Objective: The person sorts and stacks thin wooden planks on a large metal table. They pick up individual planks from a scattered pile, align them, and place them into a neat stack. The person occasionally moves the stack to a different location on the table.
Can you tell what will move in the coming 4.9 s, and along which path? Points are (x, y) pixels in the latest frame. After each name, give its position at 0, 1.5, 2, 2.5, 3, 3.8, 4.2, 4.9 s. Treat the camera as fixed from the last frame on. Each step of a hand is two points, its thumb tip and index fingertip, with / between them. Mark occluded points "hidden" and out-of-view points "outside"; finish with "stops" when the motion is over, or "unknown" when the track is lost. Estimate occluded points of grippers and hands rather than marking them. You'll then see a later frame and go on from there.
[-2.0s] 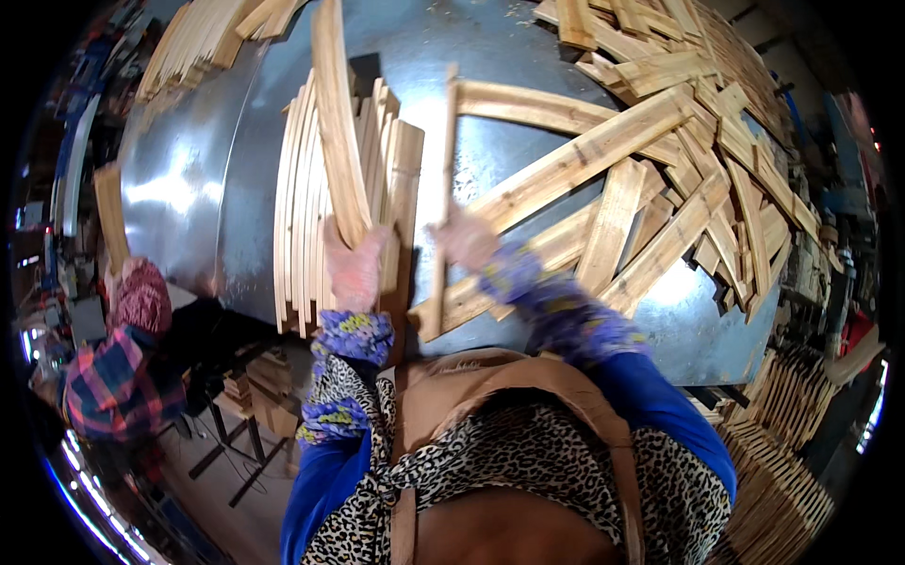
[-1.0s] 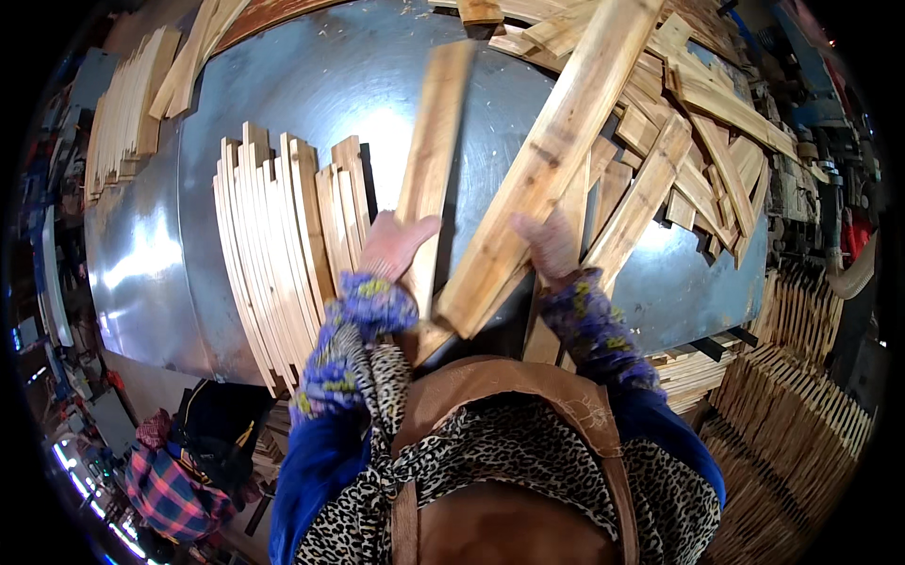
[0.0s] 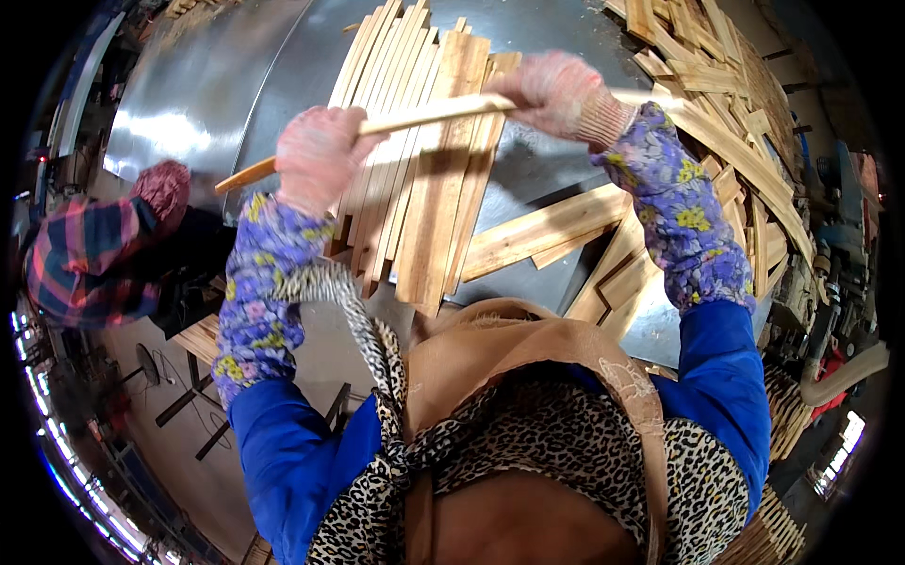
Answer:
long knotty wooden plank: (438, 110) (279, 102) stops
pale wooden plank: hidden (579, 73) (568, 53) (557, 29) (437, 77) (320, 101) stops
tan wooden plank: hidden hidden hidden hidden hidden (615, 223) (629, 189) (453, 171)
wide wooden plank: (544, 230) (544, 230) (544, 230) (544, 230) (544, 230) (544, 230) (565, 169) (369, 102)
left hand: (395, 138)/(362, 110) (439, 211)/(431, 178) (451, 230)/(458, 190) (444, 179)/(441, 166) (344, 106)/(348, 71) (529, 263)/(543, 220) (503, 226)/(504, 191) (393, 131)/(392, 135)
right hand: (512, 102)/(495, 81) (457, 177)/(476, 165) (597, 83)/(609, 77) (596, 69)/(607, 68) (579, 108)/(585, 82) (619, 290)/(646, 258) (621, 235)/(646, 212) (455, 189)/(469, 179)

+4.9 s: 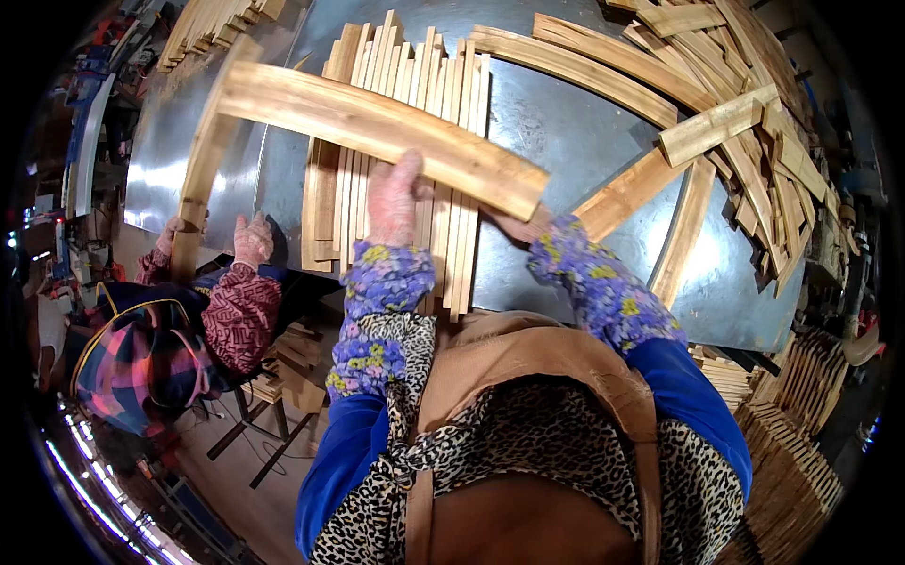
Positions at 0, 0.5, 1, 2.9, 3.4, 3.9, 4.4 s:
wide wooden plank: (382, 130) (245, 167) (284, 134) hidden hidden hidden hidden
pale wooden plank: (580, 71) (580, 71) (580, 71) (545, 134) (554, 149) (489, 150) hidden
cracked wooden plank: (622, 56) (622, 56) (622, 56) (614, 50) (640, 128) (641, 197) (757, 347)
left hand: (410, 154)/(409, 158) (251, 143)/(269, 132) (600, 206)/(599, 211) (560, 193)/(550, 178) (517, 231)/(512, 201) (504, 226)/(489, 184) (572, 144)/(543, 110)
right hand: (480, 200)/(491, 189) (604, 193)/(657, 203) (619, 193)/(607, 185) (642, 80)/(645, 65) (625, 150)/(591, 152) (646, 259)/(628, 251) (712, 366)/(714, 365)

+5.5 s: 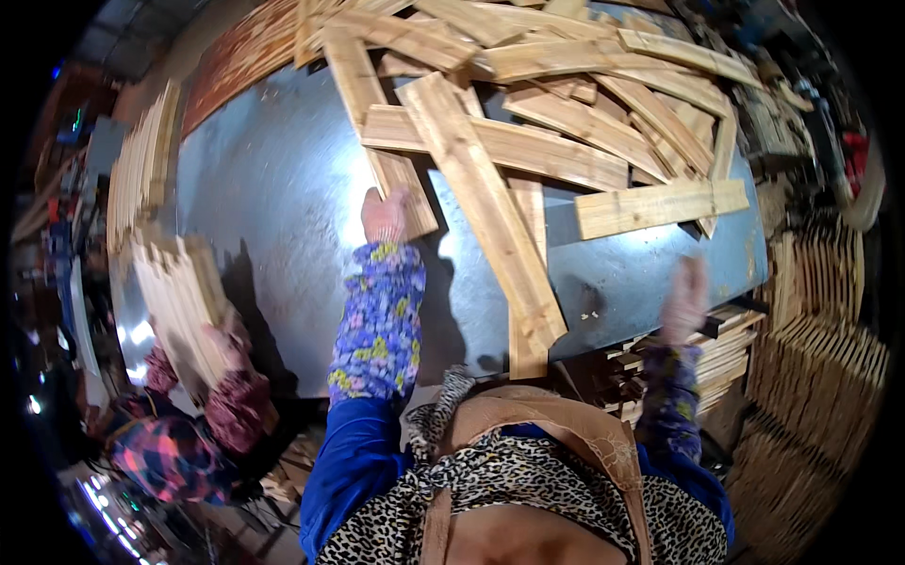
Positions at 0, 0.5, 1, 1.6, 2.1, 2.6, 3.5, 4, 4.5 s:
bunch of wooden planks: (368, 120) (324, 247) (351, 219) (351, 196) (340, 200) (344, 221) (321, 243) (313, 232) (326, 228)
knotty wooden plank: (481, 205) (436, 149) (385, 179) (347, 189) hidden hidden hidden hidden hidden
tan wooden plank: hidden (381, 53) (381, 53) (342, 29) (303, 193) hidden hidden hidden hidden
reddish wooden plank: hidden hidden hidden (231, 154) (231, 154) (290, 220) (223, 255) (231, 295) (231, 295)
pale wooden plank: hidden hidden hidden (358, 219) (358, 219) (358, 219) (358, 219) (358, 219) (287, 264)
left hand: (417, 194)/(386, 194) (342, 294)/(329, 296) (324, 286)/(367, 266) (321, 248)/(366, 227) (304, 250)/(352, 231) (301, 291)/(330, 277) (330, 335)/(297, 320) (330, 335)/(292, 316) (335, 329)/(292, 306)
right hand: (664, 274)/(689, 254) (480, 212)/(463, 157) (334, 162)/(350, 147) (406, 74)/(408, 41) (390, 182)/(406, 144) (361, 226)/(369, 170) (265, 229)/(230, 221) (431, 229)/(446, 185) (334, 275)/(355, 263)

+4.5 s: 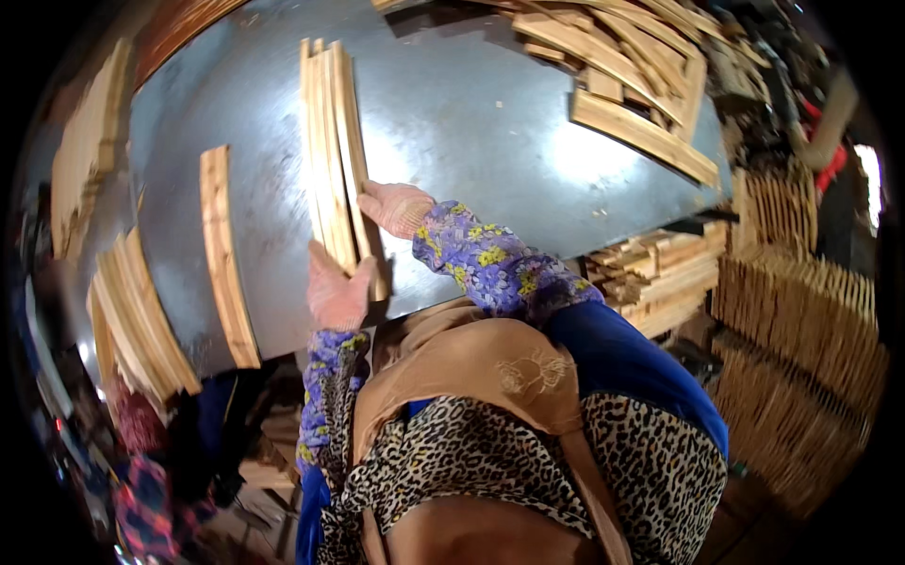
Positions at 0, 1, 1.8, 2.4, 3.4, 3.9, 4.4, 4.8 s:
bunch of wooden planks: (328, 162) (316, 215) (244, 198) (232, 239) stops
pale wooden plank: hidden (418, 152) (259, 201) hidden hidden hidden hidden hidden
bunch of wooden planks: hidden hidden outside outside (300, 151) (267, 205) (263, 201) (266, 188)
tan wooden plank: hidden hidden outside (403, 9) (338, 138) (374, 119) (367, 118) (378, 121)
left hand: (375, 262)/(310, 249) (320, 275)/(344, 250) (247, 232)/(222, 227) (336, 66)/(321, 48) (368, 233)/(348, 195) (332, 257)/(344, 228) (337, 240)/(332, 224) (337, 237)/(339, 222)
right hand: (367, 201)/(381, 189) (373, 82)/(378, 112) (245, 225)/(265, 219) (392, 34)/(440, 11) (344, 190)/(367, 151) (359, 150)/(388, 116) (342, 164)/(358, 166) (319, 181)/(338, 177)

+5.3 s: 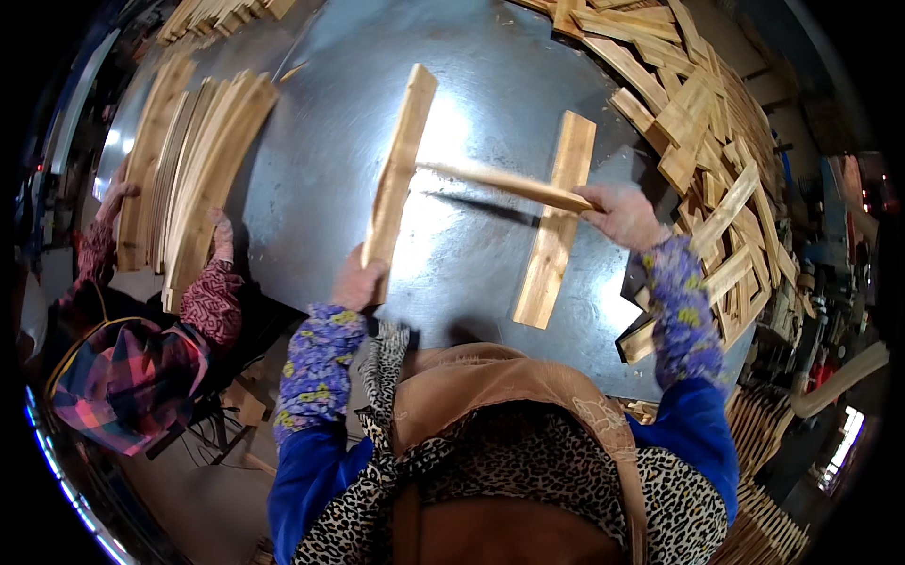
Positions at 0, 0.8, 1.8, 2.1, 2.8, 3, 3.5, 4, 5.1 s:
bunch of wooden planks: (397, 177) (313, 220) (322, 121) hidden hidden hidden hidden hidden hidden
pale wooden plank: hidden (681, 88) (563, 85) (460, 57) hidden hidden hidden hidden hidden
knotty wooden plank: hidden hidden (643, 143) (575, 117) hidden hidden hidden hidden hidden
thin wooden plank: hidden hidden hidden hidden (619, 0) (613, 11) (526, 121) hidden hidden
bunch of loose wooden planks: hidden hidden hidden (687, 82) (656, 74) (647, 85) (608, 182) (621, 160) hidden
wide wooden plank: hidden hidden hidden outside outside outside outside (524, 71) (412, 146)
tan wooden plank: hidden hidden hidden hidden hidden hidden (600, 111) (600, 111) (548, 105)
left hand: (391, 265)/(385, 249) (285, 300)/(274, 282) (518, 137)/(507, 134) (412, 133)/(403, 124) outside outside (443, 136)/(456, 120) (521, 92)/(509, 87) (406, 158)/(444, 161)
right hand: (570, 211)/(561, 193) (667, 126)/(701, 137) (613, 223)/(648, 203) (612, 233)/(638, 192) (677, 83)/(685, 96) (664, 92)/(667, 100) (599, 238)/(610, 234) (581, 160)/(622, 145) (562, 126)/(553, 94)

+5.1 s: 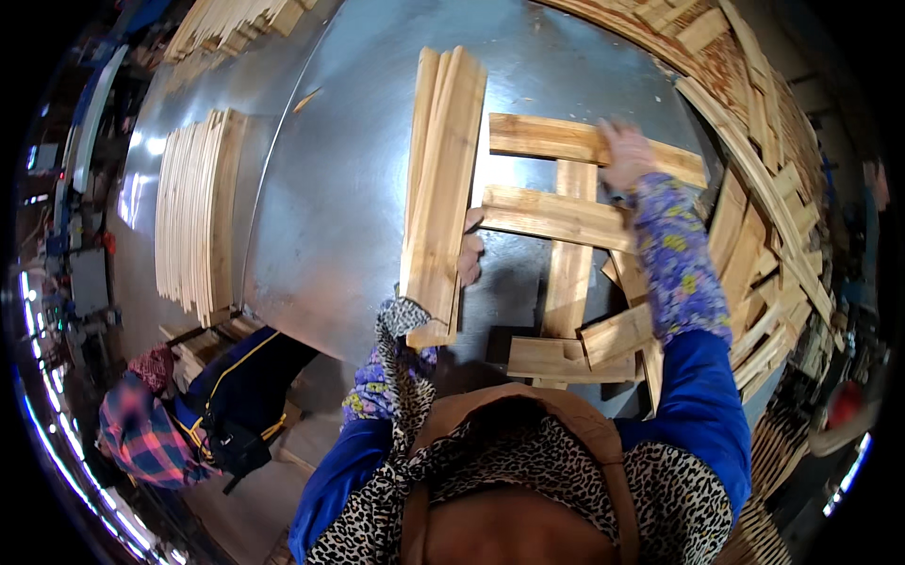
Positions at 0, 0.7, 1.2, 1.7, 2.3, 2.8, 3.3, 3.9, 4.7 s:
wide wooden plank: (441, 191) (463, 207) (438, 257) (462, 288) (440, 256) (373, 251) (341, 254) (254, 246) (254, 254)
tan wooden plank: (594, 144) (477, 223) (443, 285) hidden hidden hidden hidden hidden hidden
thin wooden plank: hidden hidden hidden (415, 268) (335, 270) (352, 258) hidden hidden hidden
knotty wooden plank: hidden hidden hidden hidden hidden hidden (426, 214) (349, 236) (399, 187)
pale wooden plank: (566, 219) (566, 219) (566, 219) (566, 219) (566, 219) (566, 219) (566, 219) (566, 219) (490, 175)
left hand: (434, 219)/(477, 219) (444, 233)/(476, 239) (436, 306)/(452, 296) (422, 281)/(439, 254) (337, 261)/(331, 251) (365, 271)/(358, 243) (325, 270)/(330, 252) (266, 293)/(254, 260) (398, 261)/(381, 228)
right hand: (607, 162)/(598, 124) (460, 217)/(472, 192) (430, 286)/(434, 246) (477, 311)/(449, 306) (421, 288)/(432, 245) (363, 252)/(408, 237) (416, 220)/(426, 203) (273, 272)/(259, 252) (446, 96)/(472, 90)

